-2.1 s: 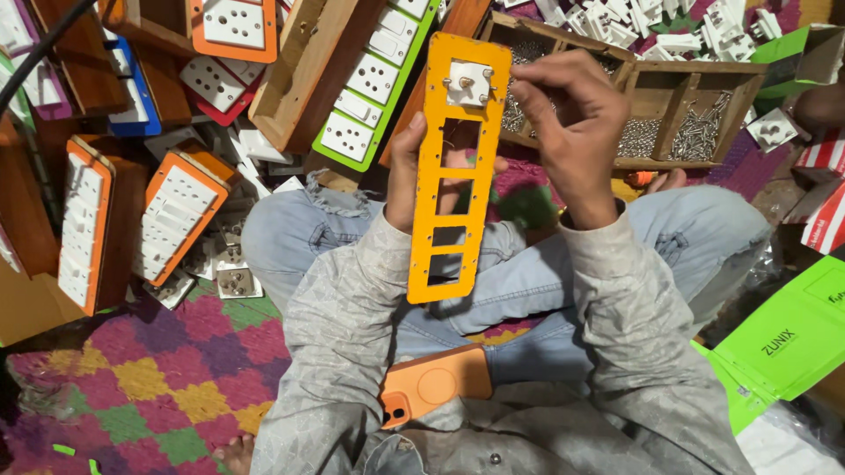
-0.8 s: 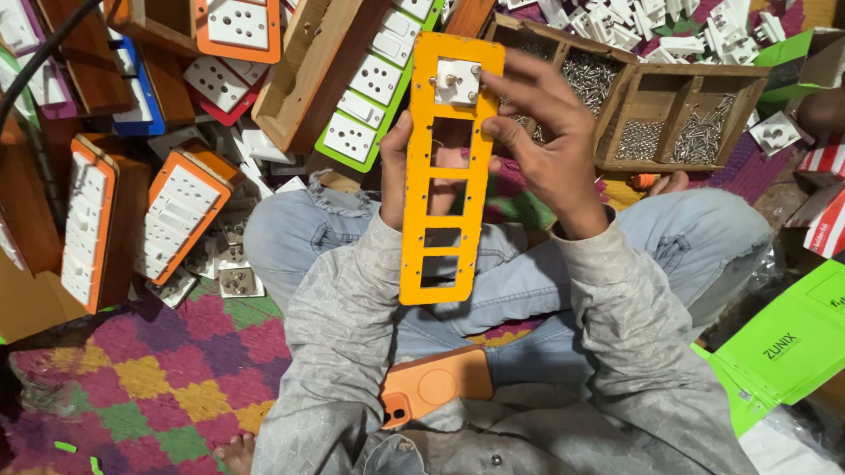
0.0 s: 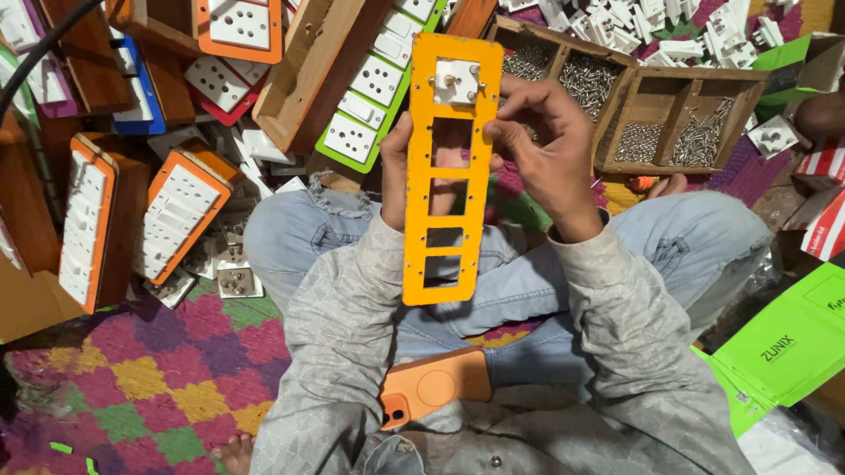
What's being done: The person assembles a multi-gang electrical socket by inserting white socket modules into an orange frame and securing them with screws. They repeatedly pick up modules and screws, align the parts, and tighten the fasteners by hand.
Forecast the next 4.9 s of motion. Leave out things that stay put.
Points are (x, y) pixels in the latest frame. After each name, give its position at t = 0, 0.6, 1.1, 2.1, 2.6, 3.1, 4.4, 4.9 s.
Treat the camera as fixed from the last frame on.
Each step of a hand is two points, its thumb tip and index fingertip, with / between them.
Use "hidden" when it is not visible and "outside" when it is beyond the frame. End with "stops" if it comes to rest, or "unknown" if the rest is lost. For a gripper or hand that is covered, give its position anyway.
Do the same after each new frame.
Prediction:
orange switchboard frame with socket: (452, 169) (448, 162) (503, 116) (505, 98) (494, 81) (517, 76) (530, 89) (522, 84)
left hand: (401, 112)/(457, 91) (412, 112)/(449, 76) (436, 114)/(416, 83) (467, 134)/(462, 124) (451, 117)/(450, 108) (466, 120)/(447, 97) (473, 134)/(449, 98) (475, 130)/(448, 98)
right hand: (489, 122)/(502, 90) (483, 121)/(500, 76) (526, 125)/(533, 70) unknown

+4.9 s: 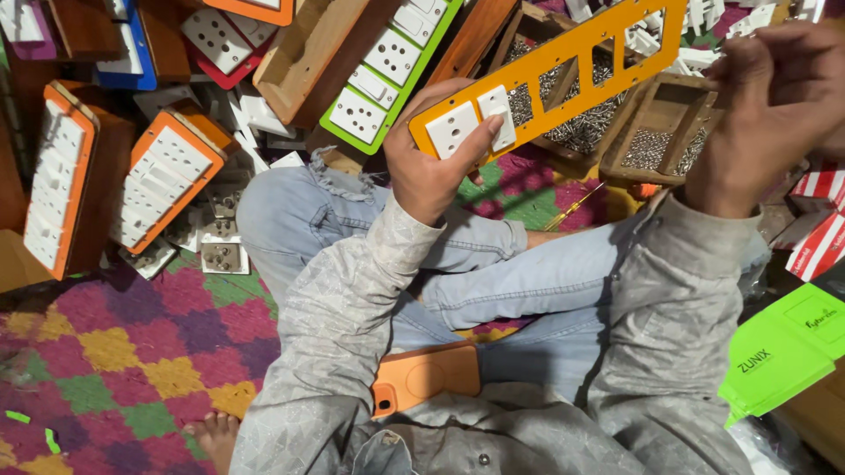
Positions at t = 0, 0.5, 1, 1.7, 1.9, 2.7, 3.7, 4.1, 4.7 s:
orange switchboard frame with socket: (549, 79) (540, 91) (543, 111) (576, 98) (586, 95) (454, 61) (472, 54) (474, 59) (478, 58)
white switch module: (496, 117) (510, 118) (521, 134) (507, 122) (512, 112) (456, 78) (473, 94) (475, 98) (478, 100)
left hand: (494, 123)/(469, 85) (504, 136)/(493, 104) (510, 158)/(510, 131) (509, 131)/(449, 62) (525, 161)/(503, 81) (421, 92)/(455, 68) (419, 98)/(472, 78) stops
right hand: (739, 33)/(763, 32) (527, 127)/(538, 124) (508, 133)/(588, 71) (696, 40)/(680, 45) (709, 37)/(695, 39) (516, 101)/(515, 95) (511, 112)/(520, 95) (507, 106)/(517, 91) (505, 109)/(518, 94)

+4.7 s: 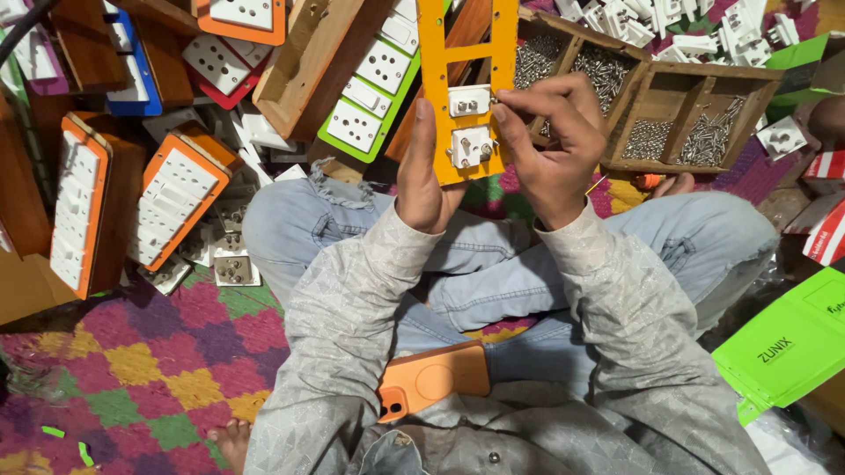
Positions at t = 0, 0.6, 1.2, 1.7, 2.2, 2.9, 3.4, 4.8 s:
orange switchboard frame with socket: (467, 61) (472, 62) (459, 59) (452, 62) (454, 57) (457, 59) (519, 58) (461, 81)
white switch module: (470, 102) (473, 104) (463, 99) (456, 97) (457, 96) (460, 97) (508, 96) (464, 130)
left hand: (413, 105)/(469, 82) (418, 109)/(470, 88) (404, 105)/(452, 78) (400, 104)/(449, 78) (400, 104)/(450, 78) (404, 107)/(450, 77) (490, 138)/(452, 82) (479, 121)/(462, 88)
right hand: (496, 109)/(508, 93) (496, 112)/(512, 99) (486, 128)/(501, 107) (484, 128)/(499, 101) (484, 125)/(500, 94) (483, 123)/(507, 71) (512, 113)/(513, 74) (602, 60)/(598, 56)

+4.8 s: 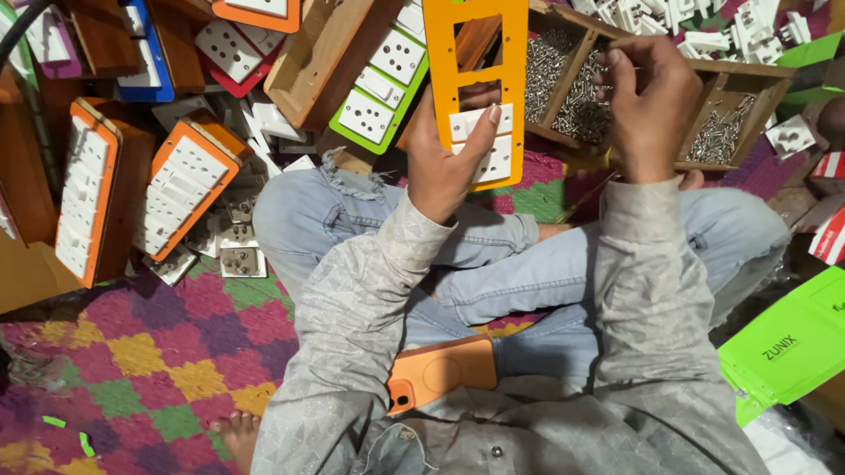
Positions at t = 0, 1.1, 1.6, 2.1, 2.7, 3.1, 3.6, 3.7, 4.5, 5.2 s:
orange switchboard frame with socket: (477, 73) (529, 12) (515, 13) (497, 24) (444, 20) (427, 30) (519, 109) (519, 128) (431, 94) (467, 97)
white switch module: (478, 123) (494, 116) (490, 106) (492, 99) (470, 96) (486, 85) (573, 124) (567, 137) (429, 36) (471, 60)
left hand: (494, 113)/(476, 79) (514, 113)/(482, 77) (508, 98)/(488, 63) (495, 89)/(486, 57) (469, 90)/(456, 59) (489, 110)/(406, 44) (530, 175)/(563, 116) (521, 179)/(563, 119) (420, 97)/(435, 46) (432, 97)/(496, 70)
right hand: (616, 55)/(612, 50) (526, 109)/(538, 71) (518, 91)/(528, 71) (522, 105)/(526, 69) (513, 104)/(518, 86) (544, 91)/(535, 89) (641, 89)/(633, 82) (632, 97)/(626, 87) (538, 87)/(544, 76) (558, 60)/(568, 54)

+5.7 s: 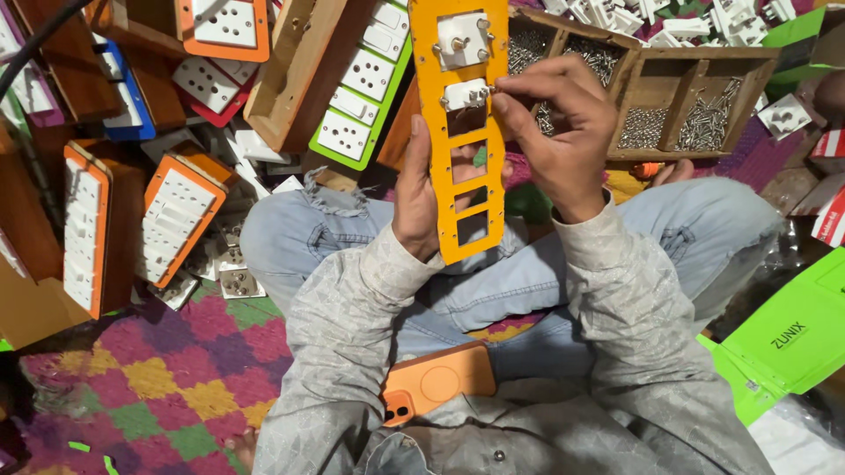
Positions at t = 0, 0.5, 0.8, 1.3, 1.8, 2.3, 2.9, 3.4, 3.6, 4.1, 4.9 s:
orange switchboard frame with socket: (463, 125) (469, 128) (454, 123) (451, 122) (451, 122) (450, 121) (450, 120) (441, 96) (445, 92) (461, 118) (448, 133)
white switch module: (465, 95) (470, 96) (454, 87) (449, 86) (449, 88) (449, 87) (449, 86) (421, 59) (435, 62) (424, 111) (415, 126)
left hand: (416, 124)/(486, 126) (414, 120)/(490, 117) (400, 116)/(473, 106) (394, 116)/(468, 105) (395, 115)/(461, 101) (395, 114)/(459, 95) (406, 117)/(451, 88) (426, 115)/(399, 73) (445, 123)/(404, 78) (431, 124)/(435, 104) (419, 128)/(431, 121)
right hand: (502, 99)/(509, 81) (501, 100)/(510, 82) (471, 125)/(490, 103) (470, 134)/(490, 86) (473, 130)/(482, 84) (470, 127)/(482, 100) (472, 127)/(492, 86) (503, 117)/(488, 83) (492, 134)/(488, 76) (668, 35)/(665, 31) outside

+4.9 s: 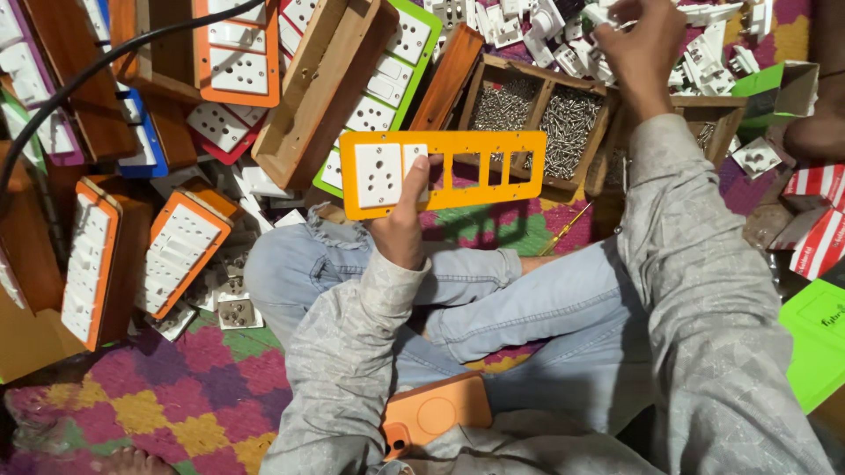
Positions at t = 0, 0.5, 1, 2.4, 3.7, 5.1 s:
orange switchboard frame with socket: (445, 172) (452, 147) (473, 137) (455, 148) (483, 180) (502, 137)
white switch module: (415, 165) (415, 146) (432, 146) (406, 162) (460, 189) (456, 135)
white switch module: (601, 18) (553, 57) (453, 146) (433, 156) (481, 181) (481, 137)
left hand: (418, 167)/(429, 161) (419, 150)/(419, 135) (437, 157)/(439, 142) (439, 174)/(420, 151) (487, 196)/(472, 174) (501, 193)/(497, 196)
right hand: (601, 18)/outside (569, 100)/(608, 64) (467, 179)/(482, 162) (560, 122)/(561, 125) (492, 180)/(508, 166) (538, 180)/(541, 105)

